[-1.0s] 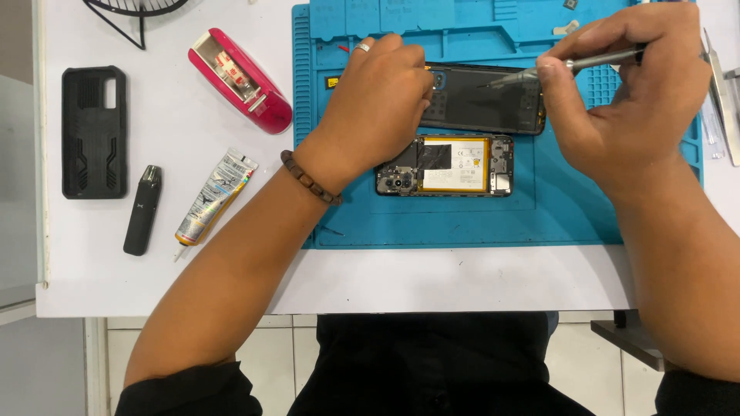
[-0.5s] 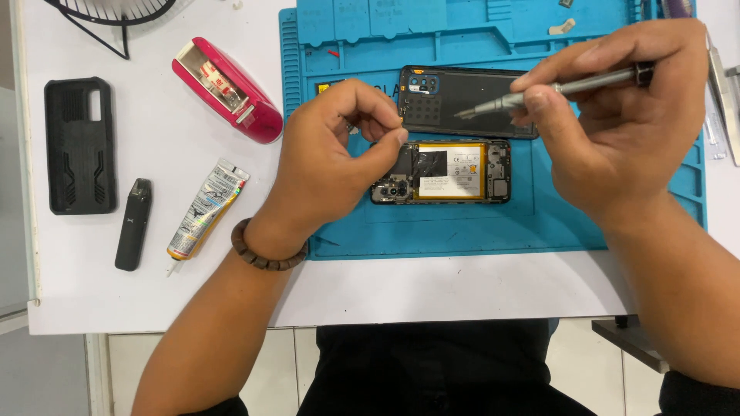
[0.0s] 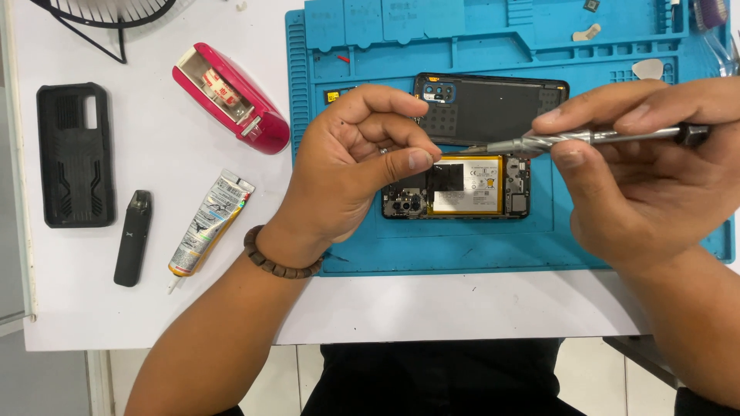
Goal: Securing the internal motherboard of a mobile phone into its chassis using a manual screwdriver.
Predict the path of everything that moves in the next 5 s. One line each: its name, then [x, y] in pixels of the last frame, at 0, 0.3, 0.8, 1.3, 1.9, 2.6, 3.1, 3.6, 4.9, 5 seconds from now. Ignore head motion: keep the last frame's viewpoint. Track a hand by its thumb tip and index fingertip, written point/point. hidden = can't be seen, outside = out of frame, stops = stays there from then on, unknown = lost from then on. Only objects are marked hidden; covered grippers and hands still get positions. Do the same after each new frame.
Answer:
silver precision screwdriver: [578, 139] [570, 144] [569, 147] [564, 141] [553, 122] [524, 172] [489, 185] [464, 168] [441, 174] [439, 171]
tiny screw: [443, 154] [442, 156] [437, 153] [434, 143] [439, 149] [427, 201] [421, 206] hidden hidden hidden
left hand: [427, 158]/[419, 110] [430, 160]/[420, 122] [425, 153]/[414, 122] [419, 144]/[403, 105] [421, 154]/[401, 131] [394, 141]/[386, 137] [383, 173]/[382, 162] [368, 200]/[366, 181] [352, 187]/[366, 187] [353, 186]/[365, 189]
right hand: [571, 128]/[637, 128] [560, 138]/[627, 132] [554, 145]/[617, 139] [552, 145]/[610, 143] [554, 124]/[598, 108] [507, 172]/[544, 149] [469, 191]/[497, 158] [444, 170]/[470, 142] [402, 190]/[437, 155] [410, 199]/[434, 147]

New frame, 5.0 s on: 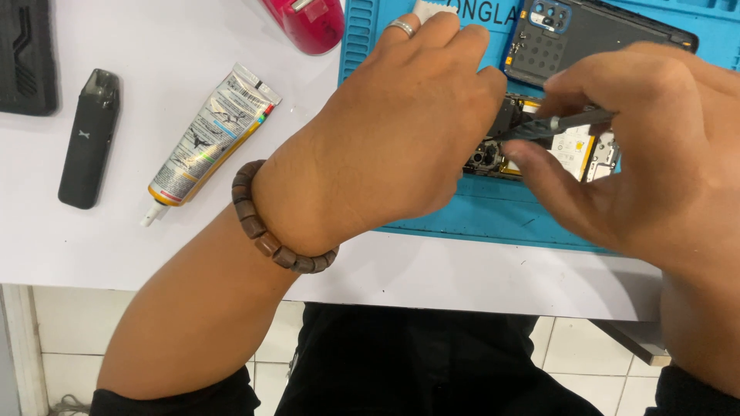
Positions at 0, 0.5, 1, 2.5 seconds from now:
silver precision screwdriver: [563, 124] [557, 129] [561, 127] [583, 130]
right hand: [504, 154]/[568, 90] [511, 121]/[562, 103] [506, 130]/[570, 100] [550, 139]/[582, 118]

